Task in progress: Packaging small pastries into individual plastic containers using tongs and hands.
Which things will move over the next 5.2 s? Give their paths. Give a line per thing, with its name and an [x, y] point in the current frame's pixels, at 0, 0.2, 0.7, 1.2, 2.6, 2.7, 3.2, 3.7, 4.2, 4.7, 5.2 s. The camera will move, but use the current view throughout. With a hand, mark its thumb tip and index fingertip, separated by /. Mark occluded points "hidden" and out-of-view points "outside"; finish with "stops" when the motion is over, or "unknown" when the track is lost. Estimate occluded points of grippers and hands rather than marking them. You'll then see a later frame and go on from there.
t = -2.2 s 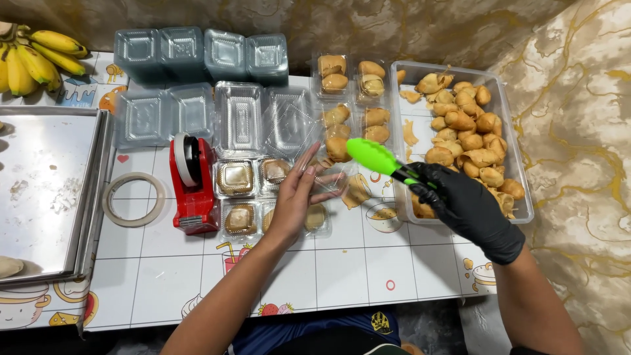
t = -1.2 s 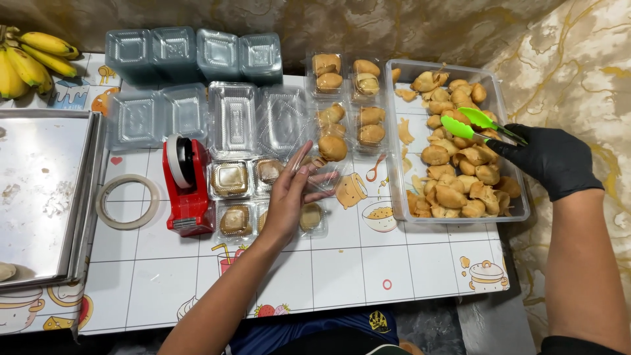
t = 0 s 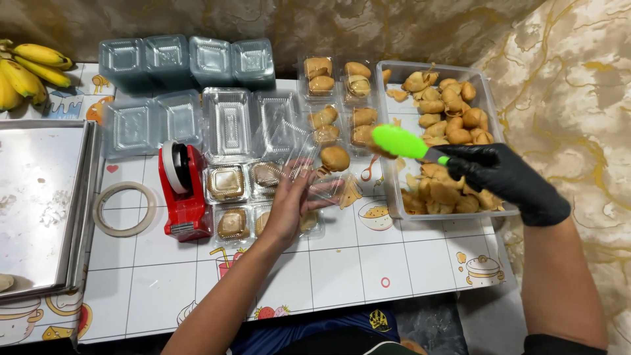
green-tipped tongs: [426, 153] [377, 181] [379, 191] [438, 165] [448, 173] stops
clear plastic clamshell container: [314, 164] [312, 162] [309, 162] [312, 162] [339, 183] [338, 182] [340, 193] [355, 180] stops
golden oval pastry: [334, 158] [333, 154] [330, 154] [332, 155] [352, 180] [351, 181] [340, 210] [353, 195] stops
golden oval pastry: [381, 146] [331, 174] [321, 178] [323, 179] [327, 187] [326, 180] [339, 183] [357, 166] stops
left hand: [303, 171]/[308, 159] [300, 169]/[310, 158] [293, 170]/[305, 157] [297, 170]/[304, 155] [306, 174]/[326, 164] [303, 170]/[321, 160] [322, 182]/[329, 172] [188, 212]/[192, 208] [174, 223]/[176, 222] [179, 248]/[183, 247] [179, 245]/[177, 245]
right hand: [452, 163]/[441, 150] [406, 194]/[389, 173] [402, 216]/[394, 176] [440, 193]/[448, 150] [400, 149]/[354, 157] [383, 159]/[353, 166] [341, 203]/[340, 162] [355, 180]/[357, 156] stops

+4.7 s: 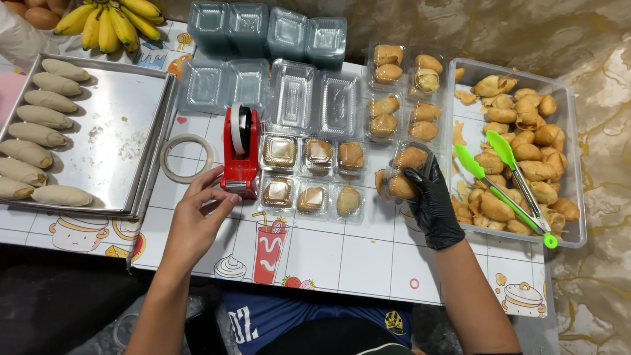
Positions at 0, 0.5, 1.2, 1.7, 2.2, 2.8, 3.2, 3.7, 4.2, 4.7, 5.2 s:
golden oval pastry: [409, 158] [408, 158] [402, 162] [398, 164] [399, 165] [400, 167] [402, 165] [398, 171] [407, 166] [405, 166] [401, 167]
left hand: [234, 200]/[236, 200] [235, 197]/[233, 197] [281, 150]/[282, 155] [363, 180]/[361, 181] [376, 178]/[367, 176] [377, 180]/[366, 179] [365, 178]/[363, 179] [371, 178]/[364, 176] [374, 183]/[372, 183] [365, 174]/[376, 155] [369, 178]/[378, 158]
right hand: [408, 171]/[413, 149] [406, 172]/[412, 149] [395, 179]/[406, 145] [391, 181]/[404, 145] [386, 184]/[406, 145] [385, 187]/[409, 148] [389, 185]/[415, 146] [381, 190]/[410, 150] [392, 184]/[422, 146] [390, 185]/[418, 147] [386, 186]/[414, 149]

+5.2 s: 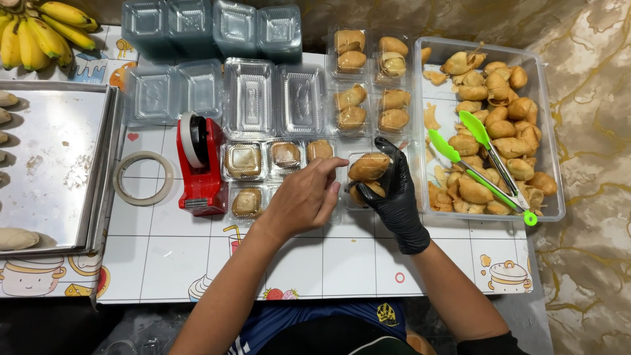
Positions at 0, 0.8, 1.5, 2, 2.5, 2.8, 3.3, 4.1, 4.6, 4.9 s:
clear plastic clamshell container: [367, 178] [368, 178] [368, 177] [363, 172] [365, 172] [365, 172] [363, 173] [363, 181] [390, 183] [392, 178]
golden oval pastry: [366, 192] [366, 191] [366, 192] [363, 184] [366, 185] [365, 185] [365, 186] [366, 195] [394, 193] [393, 189]
golden oval pastry: [369, 167] [369, 166] [370, 165] [363, 161] [365, 162] [365, 162] [363, 164] [359, 172] [388, 172] [392, 166]
left hand: [334, 183]/[339, 163] [333, 189]/[339, 163] [343, 187]/[341, 179] [341, 183]/[343, 174] [338, 179]/[344, 175] [340, 180]/[343, 172] [341, 183]/[339, 182] [346, 190]/[344, 194] [353, 206]/[352, 200] [360, 213]/[355, 204]
right hand: [355, 188]/[380, 145] [357, 187]/[380, 144] [360, 187]/[383, 142] [346, 192]/[388, 132] [349, 194]/[392, 132] [348, 196]/[391, 132] [346, 197]/[389, 133] [376, 201]/[375, 184] [402, 219]/[409, 192] [408, 234]/[405, 211]

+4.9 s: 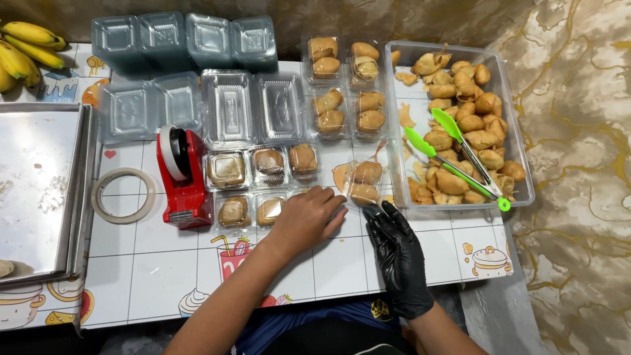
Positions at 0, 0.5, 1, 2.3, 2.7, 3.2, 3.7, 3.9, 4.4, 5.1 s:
clear plastic clamshell container: [151, 107] [151, 107] [151, 107] [151, 104] [151, 103] [151, 99] [179, 61] [273, 96] [355, 150] [324, 155]
left hand: [344, 211]/[339, 202] [355, 218]/[357, 201] [348, 219]/[358, 197] [156, 141]/[155, 120] [160, 137]/[161, 121] [153, 118]/[157, 100] [155, 104]/[164, 102] [248, 154]/[251, 157] [314, 178]/[310, 165] [297, 164]/[314, 168]
right hand: [391, 227]/[387, 206] [380, 228]/[377, 206] [375, 228]/[369, 204] [348, 238]/[348, 219] [346, 236]/[346, 218] [345, 235]/[344, 219] [345, 236]/[344, 221] [356, 230]/[348, 221] [386, 189]/[380, 165] [456, 166]/[481, 143]

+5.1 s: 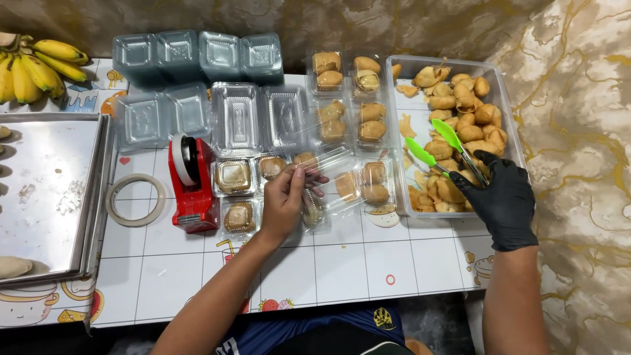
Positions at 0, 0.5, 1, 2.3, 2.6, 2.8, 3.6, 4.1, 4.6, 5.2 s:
green-tipped tongs: [456, 166] [453, 166] [449, 160] [487, 146] [503, 175] [428, 211] [460, 203] [477, 166] [470, 158] [394, 169]
clear plastic clamshell container: [327, 163] [323, 165] [319, 165] [324, 167] [327, 168] [326, 168] [324, 165] [323, 161] [303, 141] [322, 158]
golden oval pastry: [439, 149] [439, 149] [439, 149] [439, 149] [439, 149] [439, 149] [439, 149] [439, 149] [422, 132] [328, 151]
left hand: [300, 171]/[317, 175] [301, 170]/[315, 179] [299, 171]/[314, 176] [303, 173]/[317, 181] [305, 172]/[318, 180] [304, 174]/[317, 179] [299, 170]/[314, 176] [298, 167]/[313, 172] [293, 159]/[308, 149] [306, 172]/[313, 156]
right hand: [455, 175]/[479, 152] [441, 178]/[473, 150] [438, 176]/[461, 163] [461, 160]/[473, 150] [464, 187]/[465, 178] [396, 216]/[392, 196] [455, 188]/[427, 187] [450, 175]/[471, 147] [452, 163]/[467, 145] [386, 186]/[391, 153]

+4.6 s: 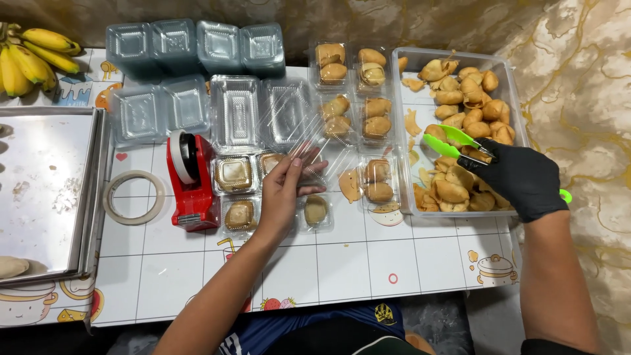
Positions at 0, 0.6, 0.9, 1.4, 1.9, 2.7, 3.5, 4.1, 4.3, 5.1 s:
green-tipped tongs: [479, 158] [401, 172] [389, 171] [388, 187] [410, 182] [515, 111] [529, 109] [527, 125] [497, 140] [400, 187]
clear plastic clamshell container: [308, 140] [328, 159] [325, 167] [325, 165] [321, 161] [322, 157] [321, 157] [319, 157] [323, 160] [332, 167]
golden oval pastry: [436, 135] [348, 156] [340, 158] [337, 152] [335, 148] [336, 147] [335, 145] [334, 146] [338, 148] [348, 159]
golden oval pastry: [472, 92] [472, 92] [472, 92] [472, 92] [472, 92] [477, 90] [493, 73] [493, 63] [448, 81] [333, 181]
left hand: [298, 159]/[313, 148] [311, 172]/[318, 156] [321, 190]/[318, 171] [320, 181]/[315, 149] [318, 178]/[312, 145] [319, 178]/[314, 146] [318, 175]/[312, 144] [316, 174]/[311, 144] [317, 175]/[314, 146] [320, 176]/[328, 155]
right hand: [461, 164]/[477, 145] [395, 189]/[400, 155] [378, 191]/[385, 152] [385, 200]/[386, 163] [400, 207]/[409, 157] [491, 122]/[519, 102] [522, 113]/[525, 113] [531, 113]/[513, 117] [501, 128]/[484, 130] [409, 195]/[389, 181]

